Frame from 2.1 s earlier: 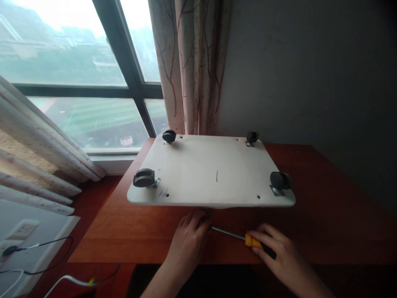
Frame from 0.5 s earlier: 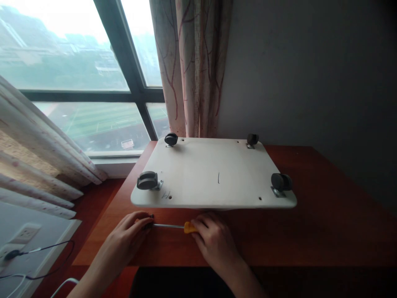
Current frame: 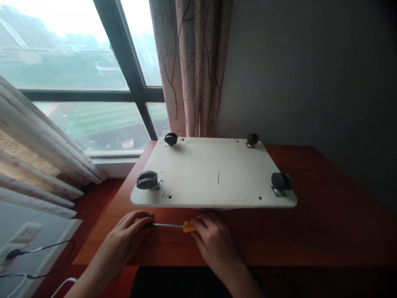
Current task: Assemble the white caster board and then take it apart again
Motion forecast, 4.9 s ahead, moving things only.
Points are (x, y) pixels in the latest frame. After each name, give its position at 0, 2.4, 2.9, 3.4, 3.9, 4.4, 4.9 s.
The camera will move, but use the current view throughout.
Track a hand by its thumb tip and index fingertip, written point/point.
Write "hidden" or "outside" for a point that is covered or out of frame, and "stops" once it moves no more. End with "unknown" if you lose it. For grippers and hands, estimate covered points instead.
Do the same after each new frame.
white caster board: (213, 172) (214, 172) (214, 162) (211, 168) (209, 165) (206, 163) (206, 163)
white wavy side rail: hidden hidden hidden (214, 183) (208, 192) (207, 186) (207, 185)
left hand: (148, 227)/(153, 221) (154, 158)/(157, 164) unknown
right hand: (196, 232)/(188, 225) (272, 164)/(266, 168) (280, 168)/(279, 161) (278, 168)/(272, 160) (264, 161)/(254, 154) (258, 159)/(249, 153) (267, 158)/(261, 150)

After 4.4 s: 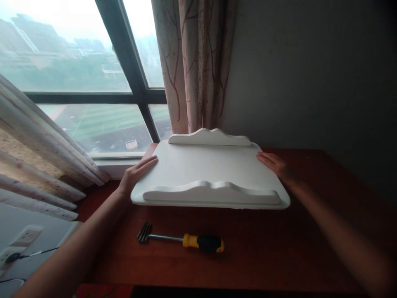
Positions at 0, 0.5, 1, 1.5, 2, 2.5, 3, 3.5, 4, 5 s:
yellow and black screwdriver: (187, 240) (187, 240) (187, 240) (187, 240) (187, 240) (187, 240) (187, 241) (191, 240) (197, 237) (197, 240)
bunch of dark screws: (145, 233) (145, 233) (145, 233) (145, 233) (145, 233) (145, 233) (145, 231) (149, 232) (155, 230) (155, 230)
left hand: (150, 171)/(158, 161) (144, 167)/(146, 160) (141, 195)/(145, 189) (148, 198)/(149, 187) (143, 198)/(145, 187) (132, 203)/(131, 195) (144, 238)/(141, 230) (150, 238)/(151, 232) (154, 237)/(156, 229) (157, 195)/(156, 186)
right hand: (266, 164)/(256, 158) (277, 163)/(269, 155) (286, 194)/(279, 188) (281, 199)/(275, 191) (277, 200)/(274, 192) (289, 201)/(285, 194) (222, 252)/(215, 233) (220, 249)/(211, 238) (226, 249)/(216, 235) (271, 199)/(270, 189)

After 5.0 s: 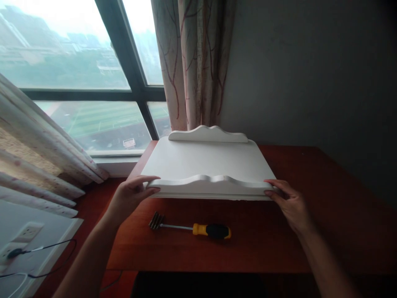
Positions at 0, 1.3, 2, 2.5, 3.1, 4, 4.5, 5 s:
white wavy side rail: (210, 185) (210, 168) (209, 172) stops
white wavy side rail: (208, 135) (208, 135) (208, 135) (208, 135) (212, 126) (211, 148) stops
left hand: (159, 188)/(157, 180) (164, 167)/(163, 161) (158, 153)/(158, 149) (174, 138)/(173, 135) (172, 129)/(172, 126) (173, 148)/(172, 144) (153, 153)/(154, 148) (145, 177)/(145, 168)
right hand: (266, 191)/(265, 182) (258, 172)/(255, 167) (261, 162)/(258, 158) (242, 136)/(242, 134) (251, 127)/(249, 124) (253, 152)/(249, 148) (272, 158)/(268, 152) (274, 180)/(270, 173)

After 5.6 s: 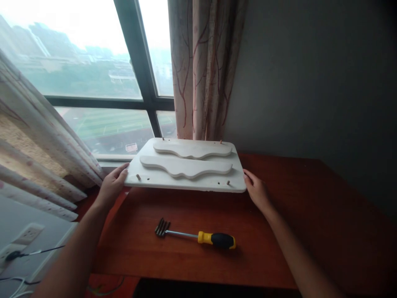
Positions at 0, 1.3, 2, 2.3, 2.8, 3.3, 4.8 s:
yellow and black screwdriver: (201, 238) (201, 237) (202, 229) (204, 228) (202, 224) (197, 217) (184, 200)
bunch of dark screws: (163, 228) (166, 229) (165, 226) (168, 227) (167, 226) (163, 216) (153, 198)
left hand: (128, 170)/(128, 164) (164, 234)/(170, 226) (165, 228)/(169, 227) (166, 233)/(167, 231) (165, 231)/(170, 225) (163, 220)/(167, 216) (221, 236)/(218, 253)
right hand: (244, 176)/(241, 170) (223, 247)/(211, 237) (221, 233)/(209, 227) (223, 232)/(211, 226) (221, 227)/(208, 221) (213, 222)/(204, 216) (223, 235)/(229, 253)

